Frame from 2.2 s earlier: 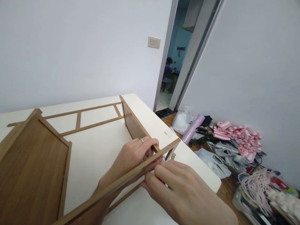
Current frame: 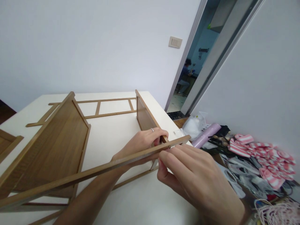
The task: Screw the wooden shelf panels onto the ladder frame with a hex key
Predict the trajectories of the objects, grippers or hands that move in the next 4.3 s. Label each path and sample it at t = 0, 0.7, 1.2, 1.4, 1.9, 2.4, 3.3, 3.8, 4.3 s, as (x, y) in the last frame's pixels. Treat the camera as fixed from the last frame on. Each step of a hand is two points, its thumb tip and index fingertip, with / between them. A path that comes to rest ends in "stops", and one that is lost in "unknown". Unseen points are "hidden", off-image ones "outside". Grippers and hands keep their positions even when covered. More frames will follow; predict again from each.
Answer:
silver L-shaped hex key: hidden hidden (173, 153) (174, 156) (177, 155) (178, 154) stops
left hand: (164, 144)/(167, 141) (169, 150)/(166, 141) (168, 150)/(166, 142) (165, 149)/(166, 142) (162, 148)/(167, 141) stops
right hand: (165, 159)/(165, 170) (176, 152)/(169, 156) (178, 152)/(172, 155) (181, 149)/(180, 157) (186, 147)/(183, 153) (185, 145)/(187, 152) (185, 142)/(188, 147) (188, 143)/(189, 147) (189, 144)/(191, 147)

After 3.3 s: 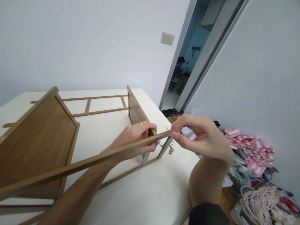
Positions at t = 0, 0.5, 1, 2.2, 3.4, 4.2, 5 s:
right hand: (171, 132)/(174, 137) (174, 133)/(175, 136) (176, 134)/(177, 137) (176, 140)/(179, 143) (168, 147)/(172, 149) (168, 145)/(176, 150) (168, 147)/(172, 156)

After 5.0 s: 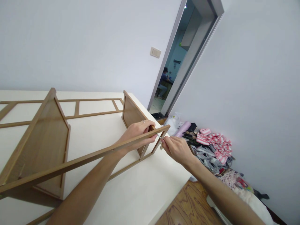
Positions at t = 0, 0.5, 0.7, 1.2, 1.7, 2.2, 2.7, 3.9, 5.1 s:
right hand: (163, 139)/(166, 146) (159, 142)/(163, 148) (159, 142)/(162, 149) (160, 143)/(163, 150) (157, 144)/(160, 151) (156, 145)/(160, 152) (156, 145)/(159, 153) (155, 147)/(153, 149) (155, 148)/(152, 147)

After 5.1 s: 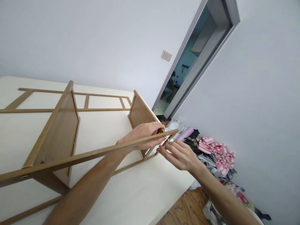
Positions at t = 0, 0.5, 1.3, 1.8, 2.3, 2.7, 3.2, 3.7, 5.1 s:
right hand: (162, 150)/(160, 149) (161, 149)/(161, 149) (161, 150)/(160, 149) (160, 149)/(160, 149) (158, 150)/(159, 148) (160, 150)/(159, 149) (160, 151)/(156, 150) (158, 153)/(152, 148) (162, 150)/(156, 147)

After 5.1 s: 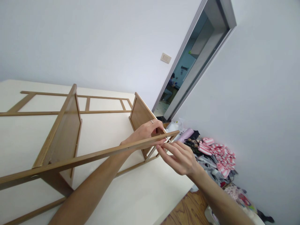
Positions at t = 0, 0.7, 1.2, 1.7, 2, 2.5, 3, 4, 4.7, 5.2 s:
right hand: (164, 151)/(157, 148) (168, 144)/(162, 139) (175, 135)/(168, 131) (171, 137)/(171, 130) (171, 139)/(173, 130) (172, 140)/(176, 129) (174, 139)/(181, 128) stops

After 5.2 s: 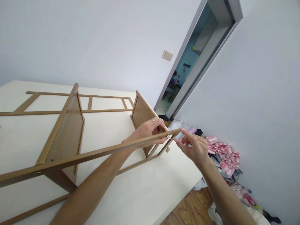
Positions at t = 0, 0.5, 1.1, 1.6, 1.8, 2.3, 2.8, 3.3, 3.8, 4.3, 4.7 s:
right hand: (176, 138)/(183, 125) (179, 138)/(184, 127) (176, 144)/(184, 131) (178, 137)/(182, 131) (176, 138)/(183, 132) (175, 139)/(182, 133) (177, 139)/(180, 135) (173, 140)/(177, 137) (175, 139)/(176, 138) (173, 140)/(174, 140) (172, 141)/(173, 144)

